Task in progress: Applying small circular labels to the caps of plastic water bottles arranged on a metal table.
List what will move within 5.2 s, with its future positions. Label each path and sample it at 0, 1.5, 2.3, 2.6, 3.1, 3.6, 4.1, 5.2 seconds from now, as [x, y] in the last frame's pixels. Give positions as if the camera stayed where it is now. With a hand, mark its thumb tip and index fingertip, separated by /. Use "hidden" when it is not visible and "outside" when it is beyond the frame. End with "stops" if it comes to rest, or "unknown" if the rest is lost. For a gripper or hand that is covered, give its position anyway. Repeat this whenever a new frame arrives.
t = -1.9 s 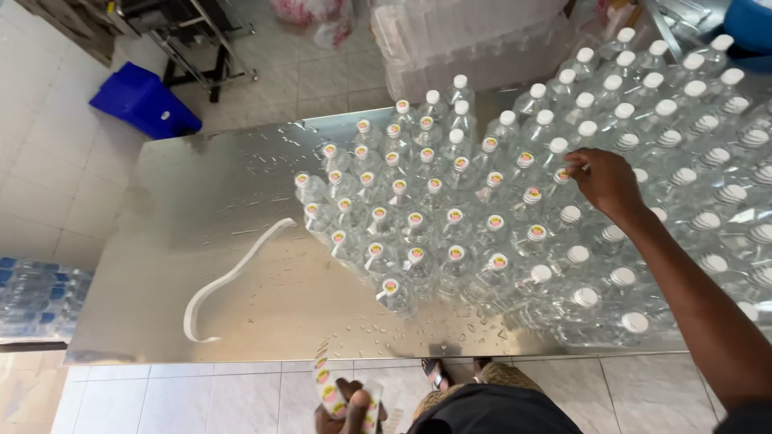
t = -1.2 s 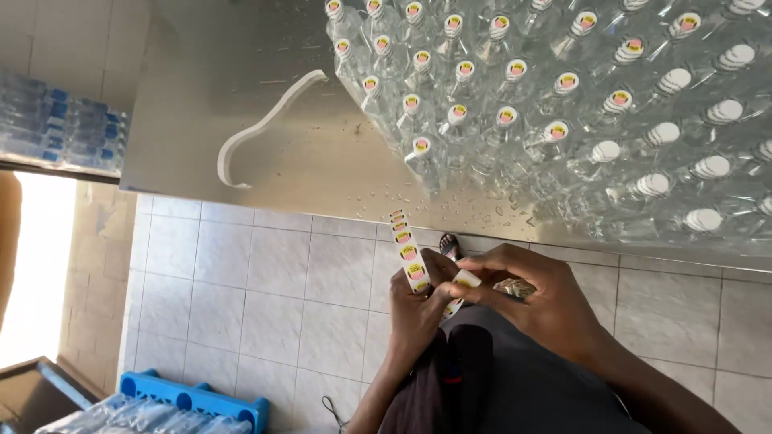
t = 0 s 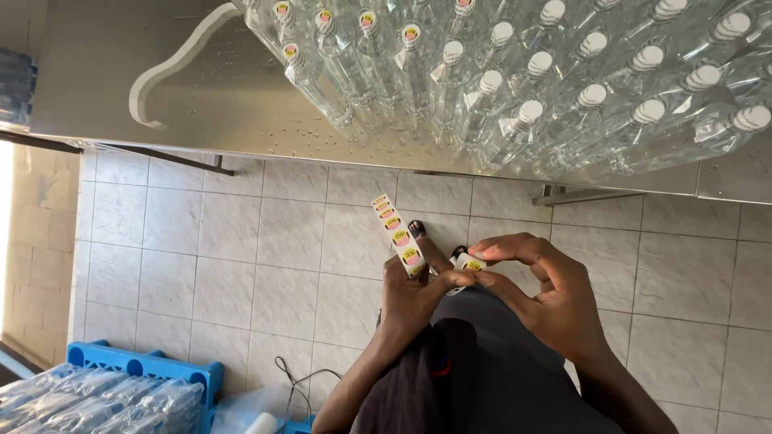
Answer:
strip of round stickers: [408, 251] [370, 192] [360, 149] [383, 120] [395, 105] [326, 145] [313, 140] [311, 123]
left hand: [470, 268]/[449, 277] [433, 224]/[418, 172] [421, 166]/[408, 176] [442, 127]/[435, 139] [457, 114]/[444, 104] [378, 142]/[373, 150] [361, 136]/[358, 147] [360, 122]/[357, 132]
right hand: [481, 278]/[487, 260] [432, 208]/[445, 160] [436, 139]/[435, 93] [451, 114]/[442, 72] [465, 87]/[460, 48] [447, 27]/outside [445, 31]/outside [498, 8]/outside

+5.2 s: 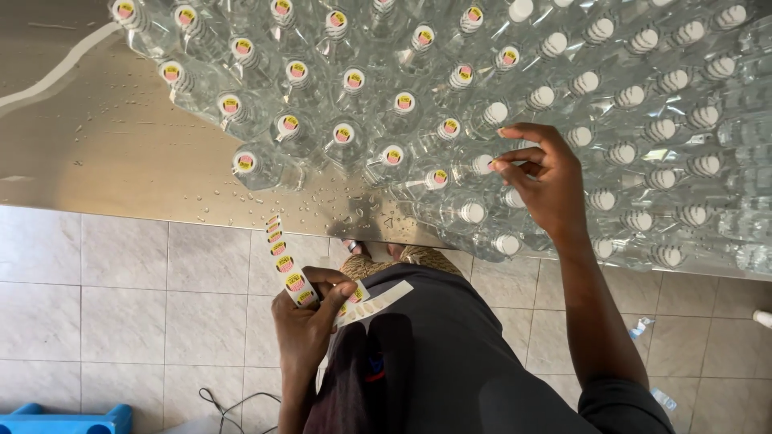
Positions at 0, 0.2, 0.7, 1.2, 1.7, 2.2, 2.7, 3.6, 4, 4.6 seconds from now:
strip of round stickers: [293, 282] [292, 279] [295, 274] [289, 273] [273, 287] [273, 280] [269, 276] [262, 286] [260, 287] [248, 291]
left hand: [352, 281]/[348, 289] [354, 280]/[346, 285] [352, 274]/[346, 280] [349, 272]/[343, 283] [330, 282]/[328, 291] [329, 276]/[327, 281] [323, 272]/[322, 278] [316, 276]/[315, 285] [315, 278]/[313, 286] [312, 271]/[302, 269]
right hand: [495, 164]/[507, 136] [491, 163]/[500, 135] [497, 166]/[485, 146] [496, 146]/[506, 115] [497, 109]/[506, 75] [503, 110]/[493, 82] [503, 98]/[509, 56] [556, 35]/[554, 34] [560, 30]/[557, 20] [360, 282]/[343, 260]

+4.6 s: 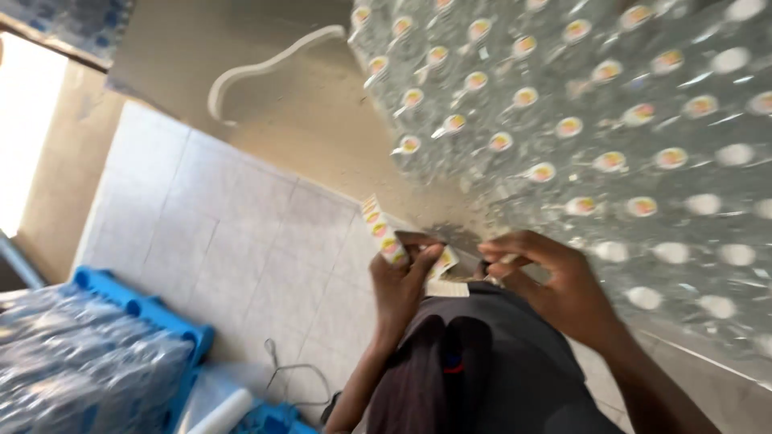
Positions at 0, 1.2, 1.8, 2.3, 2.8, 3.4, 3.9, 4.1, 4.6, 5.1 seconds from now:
strip of round stickers: [388, 246] [461, 325] [567, 408] [558, 401] [517, 377] [497, 364] [470, 360] [457, 357] [436, 340] [446, 327]
round yellow and pink sticker: hidden hidden hidden hidden hidden hidden hidden hidden [625, 291] [618, 259]
left hand: [446, 247]/[436, 244] [520, 341]/[502, 334] outside/[618, 399] [622, 414]/[594, 415] [588, 415]/[566, 363] [556, 388]/[531, 389] [521, 388]/[522, 367] [499, 374]/[487, 356] [488, 370]/[471, 371] [501, 346]/[480, 357]
right hand: [493, 267]/[483, 243] [536, 345]/[533, 338] [647, 432]/[659, 392] outside [599, 421]/[625, 381] [583, 415]/[606, 392] [541, 401]/[569, 377] [526, 395]/[550, 373] [625, 289]/[672, 269] [618, 253]/[631, 229]

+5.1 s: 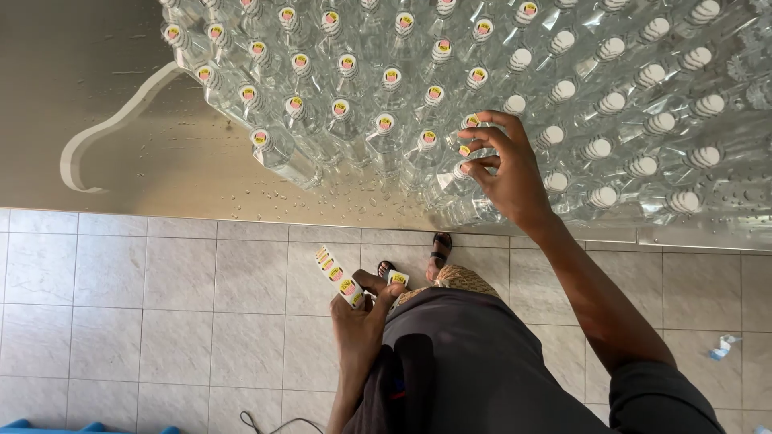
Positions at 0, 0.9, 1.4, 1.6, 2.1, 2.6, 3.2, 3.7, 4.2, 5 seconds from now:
strip of round stickers: [345, 286] [336, 282] [337, 273] [340, 273] [342, 270] [322, 274] [325, 274] [329, 270] [324, 275] [323, 282]
left hand: [400, 283]/[386, 301] [387, 275]/[376, 292] [386, 268]/[371, 283] [388, 266]/[375, 284] [394, 263]/[380, 279] [371, 267]/[364, 280] [370, 261]/[366, 279] [375, 257]/[370, 277] [370, 261]/[365, 278] [368, 265]/[364, 287]
right hand: [463, 163]/[461, 137] [490, 147]/[498, 119] [508, 145]/[511, 111] [510, 148]/[510, 116] [514, 145]/[508, 113] [525, 101]/[531, 77] [516, 100]/[519, 73] [519, 99]/[515, 66] [520, 49]/[522, 52] [518, 47]/[519, 27]

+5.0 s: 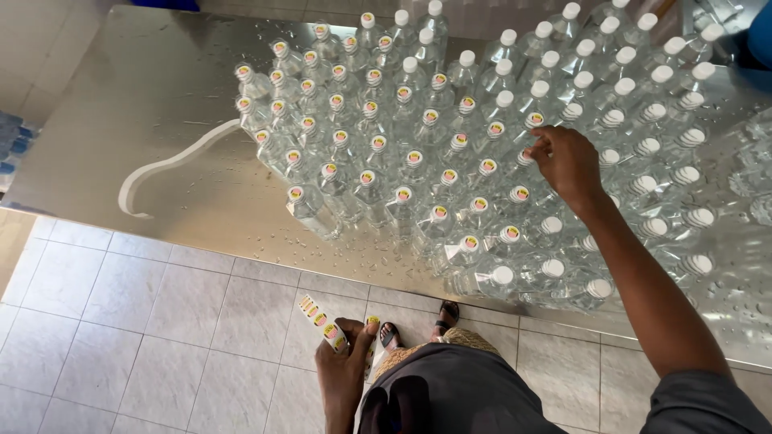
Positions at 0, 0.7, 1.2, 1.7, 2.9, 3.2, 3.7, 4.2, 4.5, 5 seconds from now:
strip of round stickers: [330, 332] [311, 349] [296, 381] [338, 389] [458, 379] [463, 377] [466, 369] [486, 372] [499, 372] [430, 365]
left hand: [374, 322]/[368, 342] [362, 346]/[350, 361] [356, 408]/[344, 390] [397, 391]/[390, 380] [522, 405]/[499, 393] [533, 401]/[508, 359] [515, 376]/[506, 369] [550, 390]/[527, 355] [553, 382]/[536, 368] [490, 368]/[476, 369]
right hand: [529, 148]/[531, 132] [405, 340]/[391, 316] [356, 389]/[350, 374] [404, 390]/[402, 378] [533, 406]/[544, 353] [532, 396]/[546, 345] [545, 385]/[560, 351] [555, 388]/[570, 349] [573, 381]/[587, 348] [518, 274]/[528, 248]

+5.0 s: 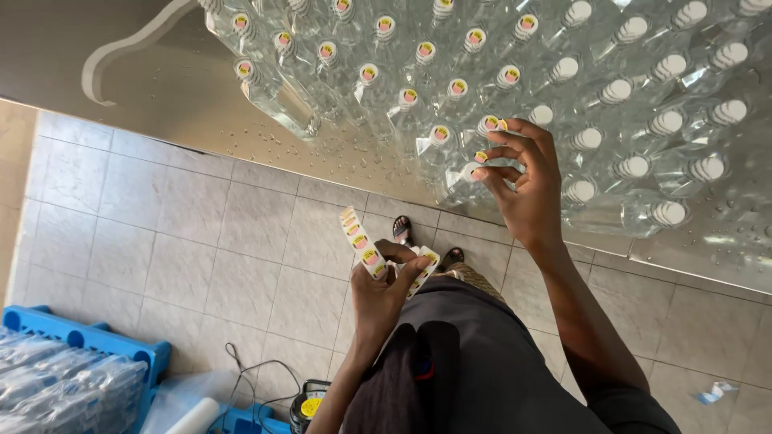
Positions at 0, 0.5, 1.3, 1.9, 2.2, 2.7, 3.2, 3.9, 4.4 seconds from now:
strip of round stickers: [368, 256] [331, 209] [306, 192] [292, 183] [309, 182] [314, 185] [316, 183] [310, 183] [298, 187]
left hand: [430, 261]/[417, 263] [384, 213]/[373, 217] [361, 207]/[349, 208] [344, 188]/[333, 194] [360, 188]/[350, 194] [364, 190]/[354, 195] [365, 190]/[355, 196] [362, 189]/[352, 196] [350, 188]/[341, 197]
right hand: [479, 167]/[493, 135] [467, 163]/[464, 134] [492, 159]/[511, 129] [535, 149]/[544, 126] [536, 157]/[545, 126] [540, 175]/[535, 135] [545, 157]/[546, 126] [550, 115]/[569, 89] [536, 113]/[548, 82]

